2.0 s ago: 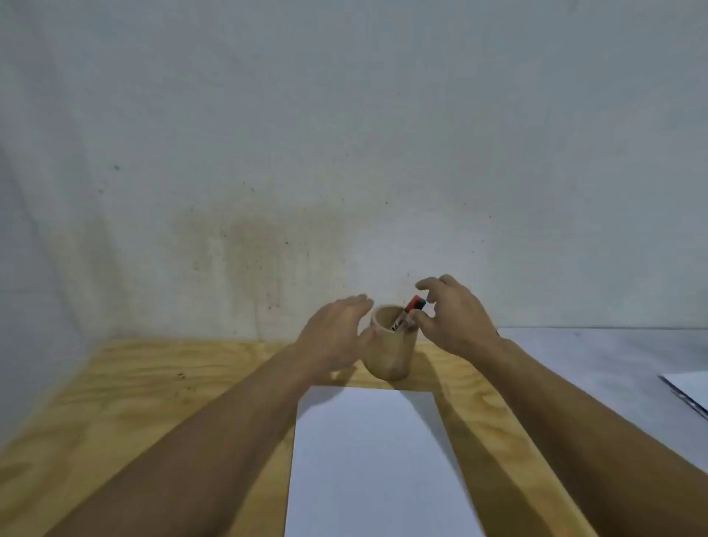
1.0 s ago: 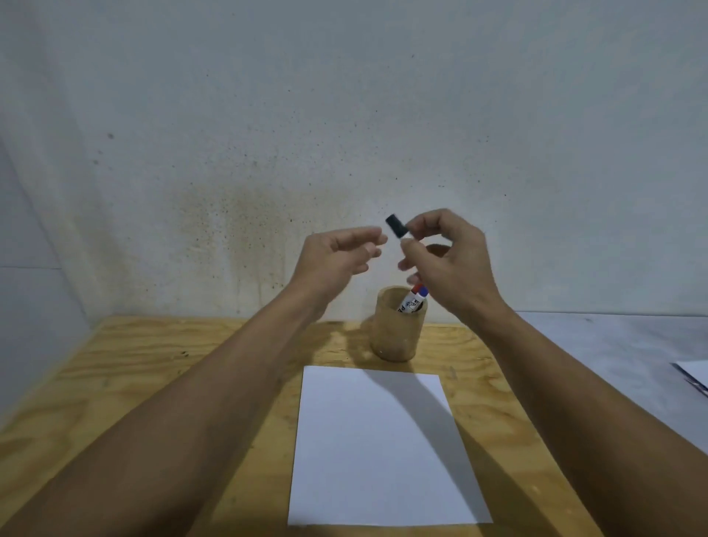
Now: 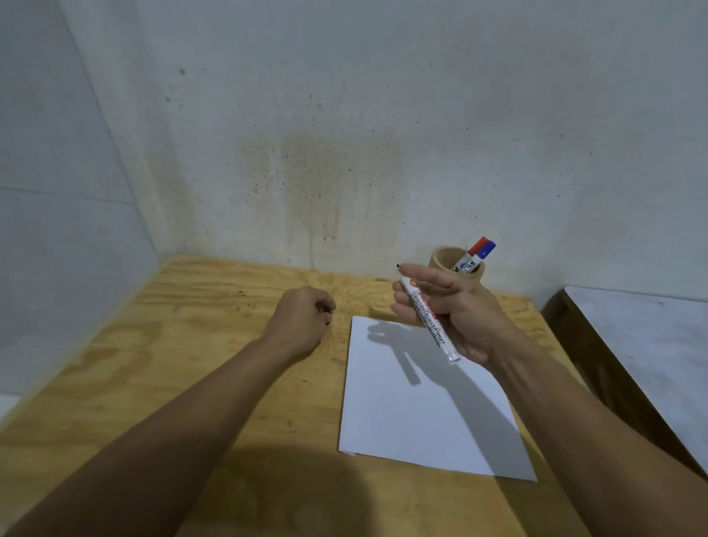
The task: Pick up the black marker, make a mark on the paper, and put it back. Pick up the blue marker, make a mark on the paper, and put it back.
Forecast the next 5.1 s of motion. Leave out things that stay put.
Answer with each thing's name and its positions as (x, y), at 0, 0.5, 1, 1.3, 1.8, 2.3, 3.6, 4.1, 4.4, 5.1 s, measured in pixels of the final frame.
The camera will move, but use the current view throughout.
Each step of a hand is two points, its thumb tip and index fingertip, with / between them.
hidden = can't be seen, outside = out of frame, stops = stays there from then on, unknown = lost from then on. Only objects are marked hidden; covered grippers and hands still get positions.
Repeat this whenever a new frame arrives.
black marker: (429, 316) (428, 273) (397, 295) (400, 301) (398, 302) (399, 303) (439, 264) (518, 236) (500, 225) (465, 268)
black marker cap: (326, 310) (328, 309) (329, 308) (329, 308) (329, 308) (329, 308) (384, 275) (460, 261) (466, 258) (479, 253)
blue marker cap: (486, 249) (486, 249) (486, 249) (486, 249) (486, 249) (486, 249) (486, 249) (486, 249) (486, 249) (492, 236)
left hand: (325, 313)/(333, 309) (354, 332)/(351, 317) (367, 363)/(357, 337) (365, 359)/(355, 332) (363, 355)/(355, 332) (362, 356)/(355, 334) (378, 279)/(384, 281) (436, 268)/(429, 260) (433, 282)/(446, 252) (420, 294)/(445, 267)
right hand: (417, 308)/(399, 278) (393, 284)/(387, 287) (363, 313)/(373, 309) (367, 315)/(372, 313) (365, 315)/(368, 313) (366, 316)/(370, 316) (413, 263)/(415, 270) (466, 247)/(455, 260) (523, 244)/(522, 248) (478, 258)/(493, 237)

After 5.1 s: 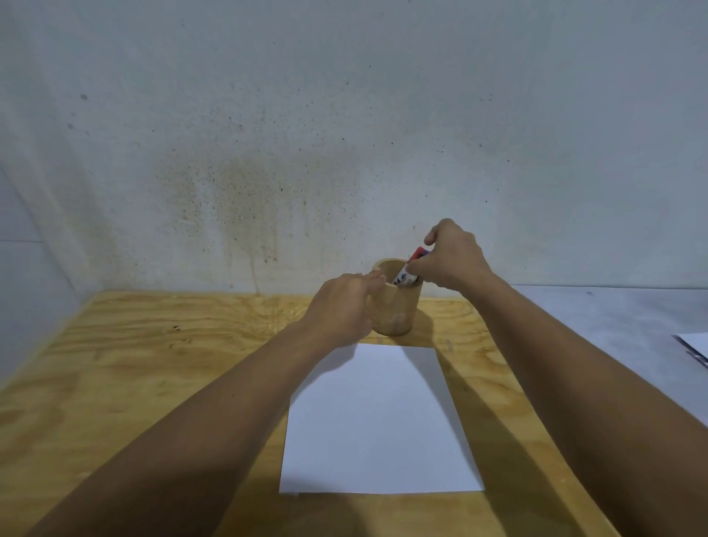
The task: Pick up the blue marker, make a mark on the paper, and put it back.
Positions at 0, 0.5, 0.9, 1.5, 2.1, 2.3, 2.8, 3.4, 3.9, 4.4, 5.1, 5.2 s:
blue marker: (413, 265) (415, 258) (450, 225) (362, 284) (387, 296) (368, 289) (345, 310) (345, 320) (345, 322) (354, 312) (378, 274) (385, 273)
blue marker cap: (426, 245) (429, 235) (421, 171) (307, 280) (263, 335) (262, 339) (262, 339) (262, 339) (262, 339) (281, 323) (312, 298) (322, 294)
left hand: (361, 310)/(384, 279) (361, 309)/(383, 275) (374, 281)/(371, 245) (306, 268)/(307, 268) (277, 341)/(268, 314) (284, 344)/(274, 320) (308, 385)/(298, 362) (307, 384)/(297, 358) (308, 385)/(297, 357) (292, 362)/(286, 344) (306, 307)/(308, 295) (316, 303)/(319, 293)
right hand: (414, 268)/(427, 245) (418, 240)/(424, 251) (427, 178)/(421, 173) (358, 284)/(374, 277) (348, 297)/(342, 281) (335, 299)/(327, 307) (312, 333)/(318, 325) (314, 339)/(316, 336) (314, 341)/(315, 339) (320, 321)/(326, 323) (353, 278)/(359, 277) (359, 277)/(366, 276)

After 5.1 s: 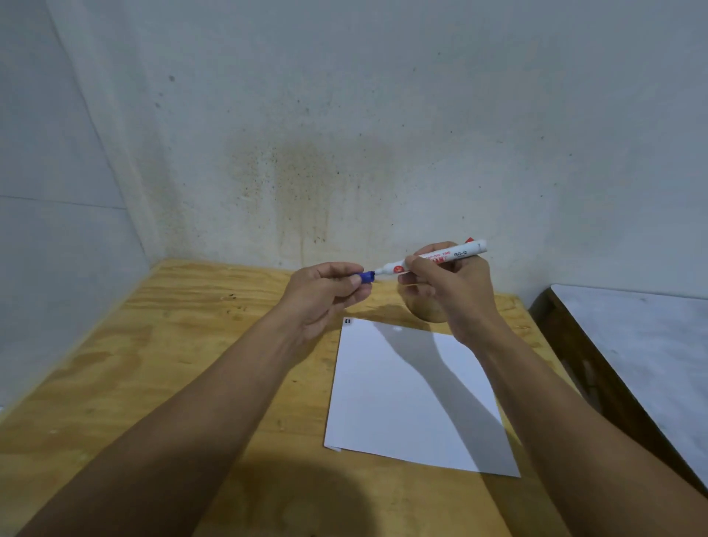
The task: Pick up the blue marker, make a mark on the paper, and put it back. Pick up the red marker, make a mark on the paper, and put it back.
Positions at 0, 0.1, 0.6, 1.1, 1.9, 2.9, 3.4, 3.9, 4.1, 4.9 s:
blue marker: (431, 259) (437, 258) (478, 242) (479, 218) (450, 263) hidden hidden hidden hidden (466, 265)
red marker: (468, 240) (468, 240) (468, 240) (468, 240) hidden (424, 198) (440, 220) (467, 223) (454, 237) (390, 287)
blue marker cap: (366, 277) (376, 274) (429, 264) (444, 257) (462, 249) hidden hidden hidden hidden (471, 257)
red marker cap: (469, 239) (469, 239) (469, 239) (469, 239) hidden (462, 232) (387, 248) (340, 277) (307, 303) (306, 313)
left hand: (358, 285)/(361, 274) (368, 282)/(373, 273) (423, 267)/(422, 269) (421, 293)/(438, 264) (406, 298)/(429, 267) (438, 219)/(442, 218) (405, 249)/(397, 243) (338, 278)/(337, 281) (310, 310)/(315, 306) (348, 355)/(345, 334)
right hand: (408, 261)/(412, 260) (413, 260)/(420, 259) (459, 240)/(445, 255) (504, 201)/(505, 224) (451, 219)/(457, 234) (462, 227)/(464, 228) (418, 213)/(411, 233) (428, 229)/(433, 238) (418, 237)/(418, 244) (361, 301)/(365, 309)

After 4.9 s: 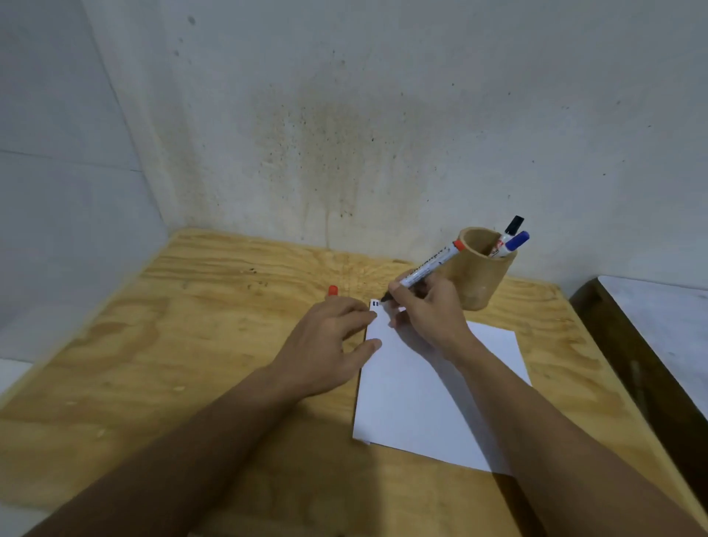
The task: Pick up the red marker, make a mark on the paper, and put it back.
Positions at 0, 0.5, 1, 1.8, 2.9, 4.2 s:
red marker: (425, 269) (421, 274) (420, 276) (418, 277) (473, 246) (545, 172)
red marker cap: (333, 291) (333, 291) (333, 291) (333, 291) (395, 267) hidden
left hand: (377, 341)/(373, 318) (378, 347)/(373, 321) (377, 345)/(372, 321) (379, 345)/(375, 319) (388, 273)/(393, 266) (453, 257)/(455, 236)
right hand: (392, 283)/(396, 292) (388, 294)/(393, 289) (386, 295)/(393, 292) (386, 299)/(391, 297) (447, 253)/(447, 253) (562, 198)/(554, 195)

